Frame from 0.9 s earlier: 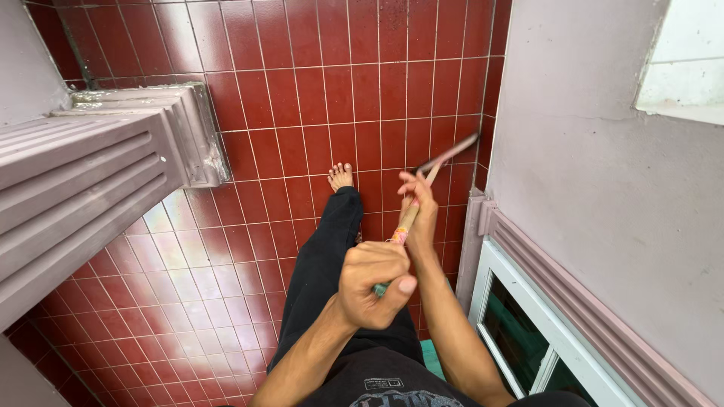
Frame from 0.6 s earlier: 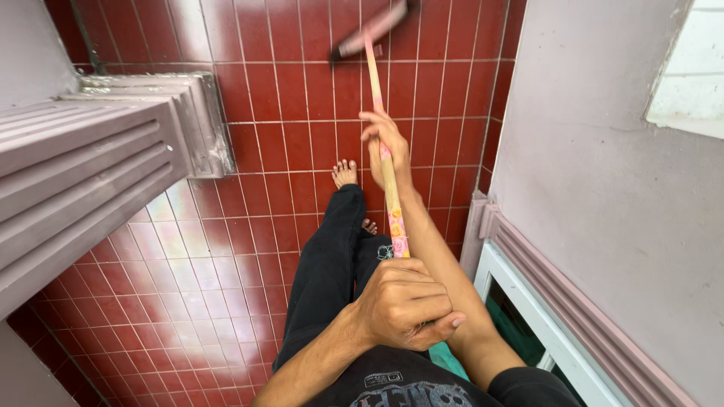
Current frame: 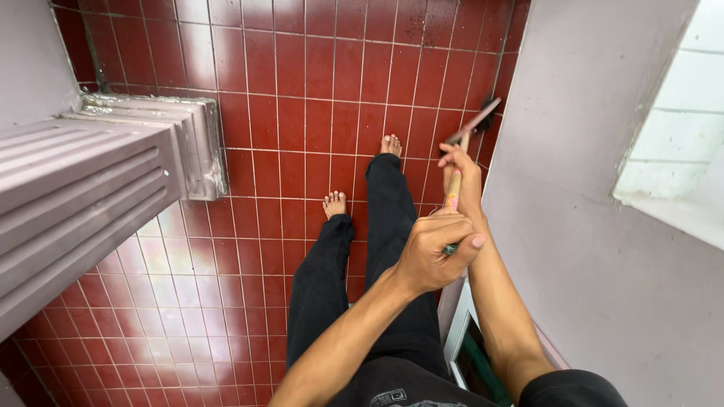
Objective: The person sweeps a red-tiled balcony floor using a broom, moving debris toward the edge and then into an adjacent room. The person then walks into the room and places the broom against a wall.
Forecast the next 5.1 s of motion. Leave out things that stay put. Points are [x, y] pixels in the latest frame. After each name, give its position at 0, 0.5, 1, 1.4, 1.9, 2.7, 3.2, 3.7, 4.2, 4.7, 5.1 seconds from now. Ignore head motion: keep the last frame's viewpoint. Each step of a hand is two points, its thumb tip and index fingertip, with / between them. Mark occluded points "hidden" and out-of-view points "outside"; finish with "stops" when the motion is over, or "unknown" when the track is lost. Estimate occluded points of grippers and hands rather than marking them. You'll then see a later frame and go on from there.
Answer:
broom with pink patterned handle: [458, 170] outside outside [343, 9] [304, 63] [16, 98] [10, 43] outside outside outside outside
left hand: [483, 233]/[461, 248] [537, 58]/[506, 100] [592, 158]/[542, 196] [427, 109]/[423, 149] [218, 103]/[249, 135] outside outside outside unknown
right hand: [449, 167]/[443, 164] [487, 45]/[481, 44] [448, 75]/[440, 70] [339, 62]/[339, 59] [321, 101]/[318, 101] [90, 118]/[91, 127] [136, 84]/[132, 88] outside outside outside outside

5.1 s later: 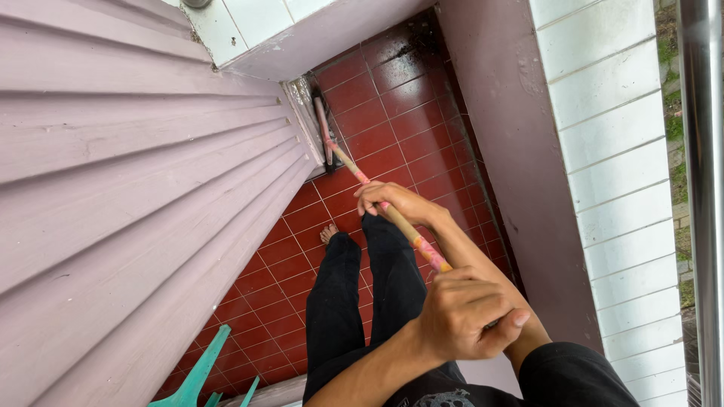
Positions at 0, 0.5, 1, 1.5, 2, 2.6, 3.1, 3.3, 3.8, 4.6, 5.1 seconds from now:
broom with pink patterned handle: [373, 194] [396, 192] [402, 209] [371, 295] outside outside outside outside outside outside outside
left hand: [530, 313]/[510, 325] [541, 357]/[506, 360] [465, 367]/[441, 376] outside outside outside outside outside outside outside outside
right hand: [380, 214]/[381, 213] [401, 214]/[405, 214] [405, 223]/[403, 223] [375, 269]/[375, 268] outside outside outside outside outside outside outside

